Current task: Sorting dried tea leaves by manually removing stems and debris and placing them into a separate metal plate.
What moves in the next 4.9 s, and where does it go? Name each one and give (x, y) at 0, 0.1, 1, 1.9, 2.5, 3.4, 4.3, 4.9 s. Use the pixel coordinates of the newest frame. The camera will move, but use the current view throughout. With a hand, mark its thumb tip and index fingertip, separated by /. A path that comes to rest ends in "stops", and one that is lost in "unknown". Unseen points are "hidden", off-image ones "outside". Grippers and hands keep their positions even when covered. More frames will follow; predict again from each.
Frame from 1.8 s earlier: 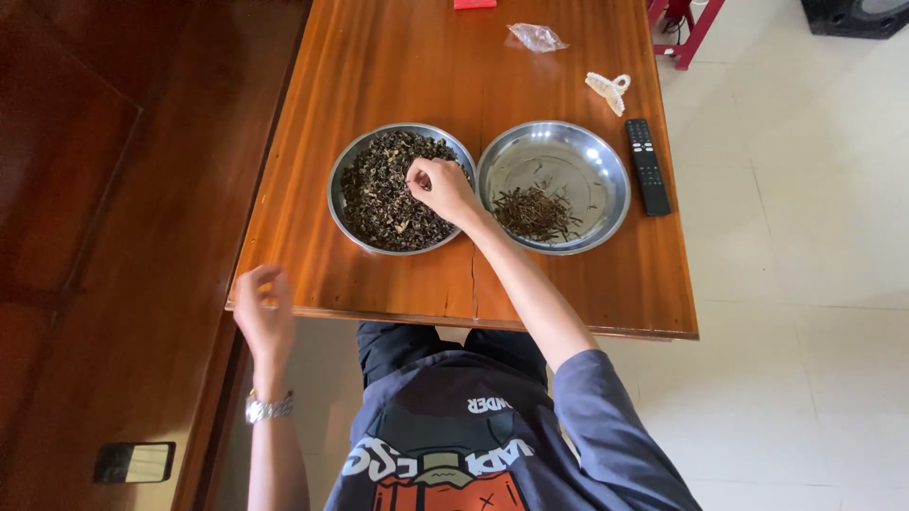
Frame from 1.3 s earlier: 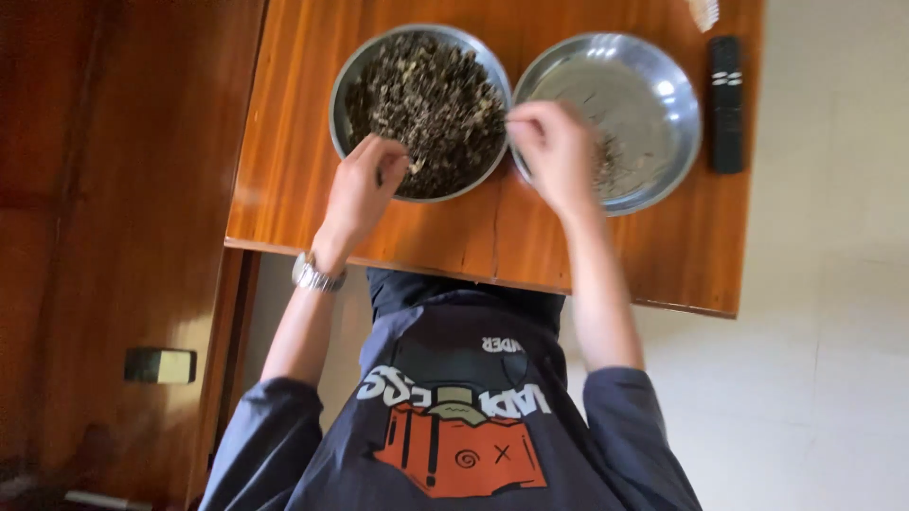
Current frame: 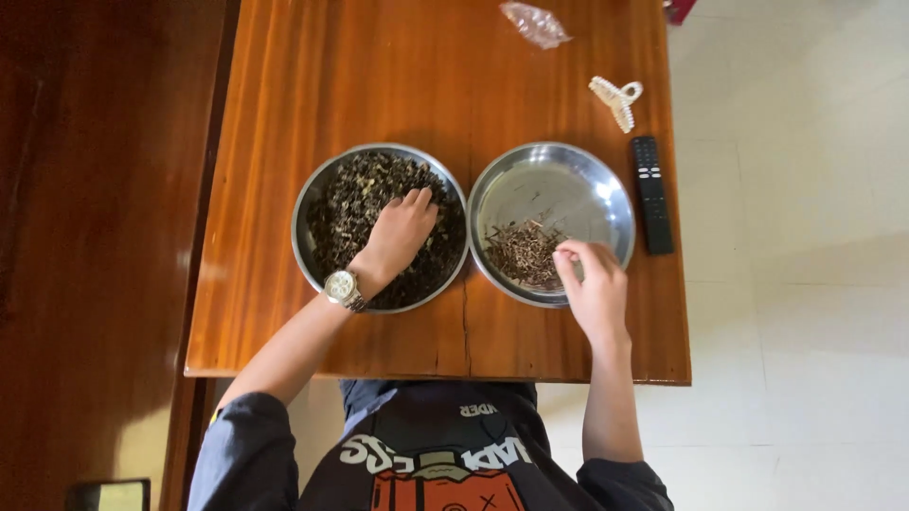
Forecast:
left hand: (414, 223)/(424, 215) (413, 221)/(422, 214) (404, 235)/(397, 243) (446, 279)/(449, 280) (387, 281)/(368, 228) (371, 219)/(388, 212) (392, 219)/(394, 219) (425, 252)/(422, 257)
right hand: (556, 253)/(559, 251) (551, 258)/(554, 255) (447, 264)/(453, 262) (478, 274)/(479, 272) (553, 254)/(554, 247) (546, 265)/(544, 261) (511, 276)/(508, 270) (448, 273)/(451, 265)

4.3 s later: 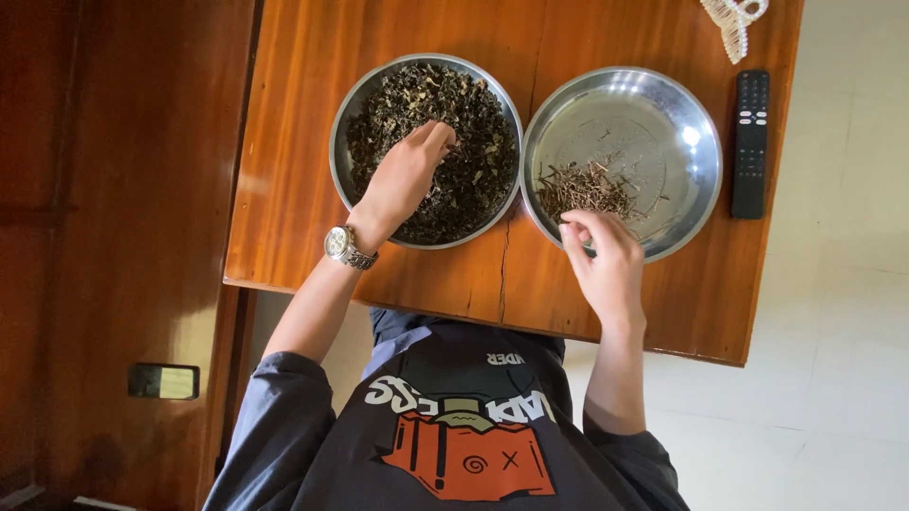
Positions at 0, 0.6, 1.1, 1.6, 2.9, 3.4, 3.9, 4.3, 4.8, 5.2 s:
left hand: (443, 146)/(445, 147) (476, 188)/(471, 194) (503, 223)/(502, 222) (451, 146)/(462, 149) (447, 152)/(436, 157) (427, 202)/(423, 201) (436, 191)/(434, 192) (453, 199)/(452, 204) (453, 200)/(447, 200) (459, 208)/(444, 196)
right hand: (568, 225)/(567, 219) (499, 215)/(503, 206) (508, 229)/(511, 227) (604, 204)/(604, 209) (547, 191)/(553, 188) (490, 157)/(499, 156) (481, 163)/(484, 165) (460, 197)/(461, 190) (468, 190)/(465, 192) (468, 186)/(464, 189)

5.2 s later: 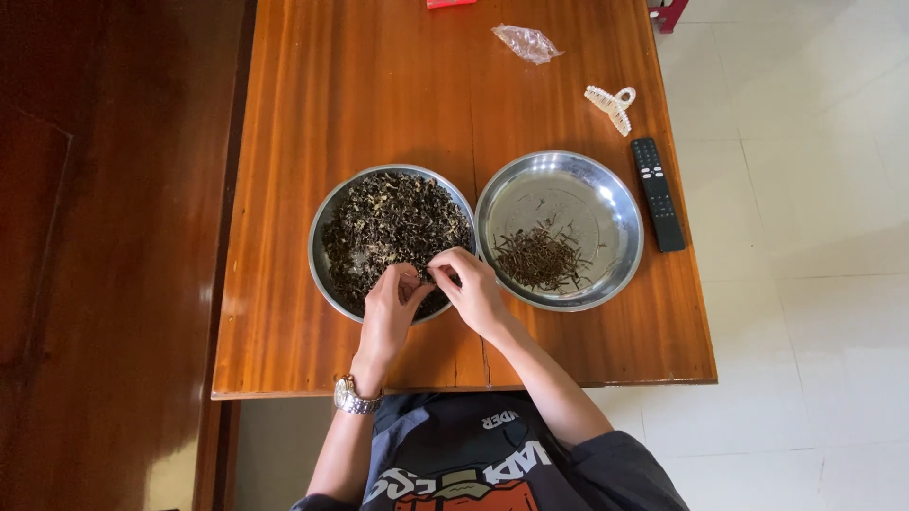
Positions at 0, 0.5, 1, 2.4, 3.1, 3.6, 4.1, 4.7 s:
left hand: (429, 285)/(414, 277) (435, 293)/(425, 284) (434, 290)/(431, 275) (417, 235)/(401, 232) (449, 283)/(440, 281) (408, 267)/(398, 256) (420, 233)/(413, 224) (412, 225)/(412, 214)
right hand: (434, 264)/(431, 267) (427, 282)/(430, 276) (430, 283)/(431, 278) (537, 239)/(538, 239) (452, 281)/(450, 281) (550, 242)/(553, 237) (538, 244)/(541, 244) (537, 251)/(535, 253)

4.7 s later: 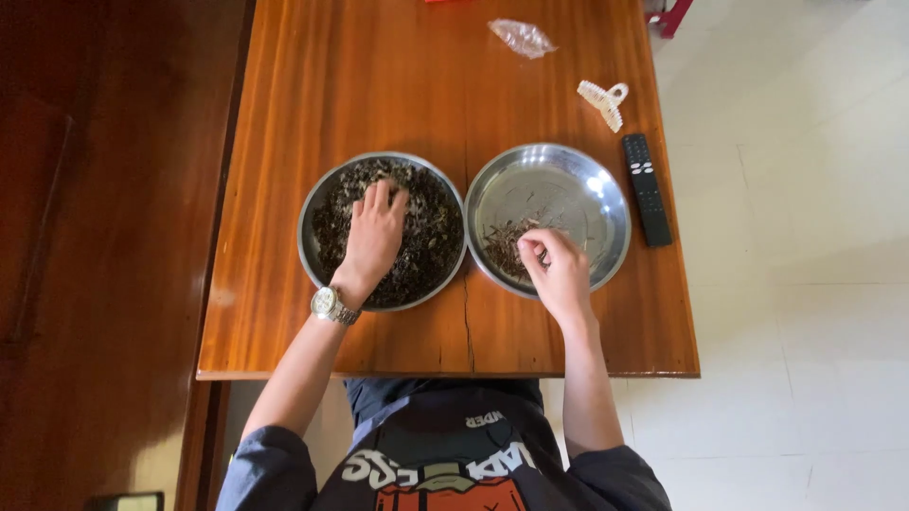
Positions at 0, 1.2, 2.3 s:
left hand: (404, 215)/(404, 203) (392, 233)/(377, 229) (390, 237)/(387, 234)
right hand: (525, 243)/(523, 244) (518, 245)/(519, 244) (497, 260)/(498, 257)

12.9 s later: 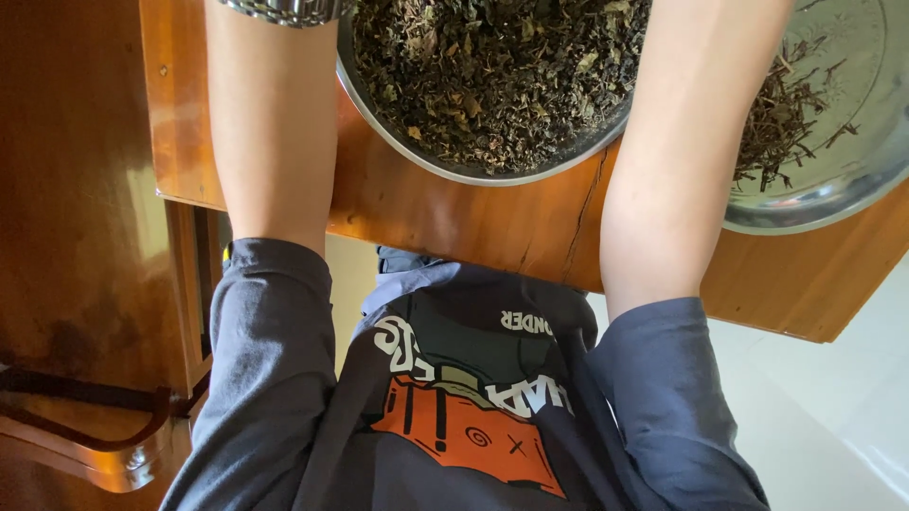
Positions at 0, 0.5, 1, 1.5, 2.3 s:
black smartphone: hidden hidden outside (120, 270) (125, 282)

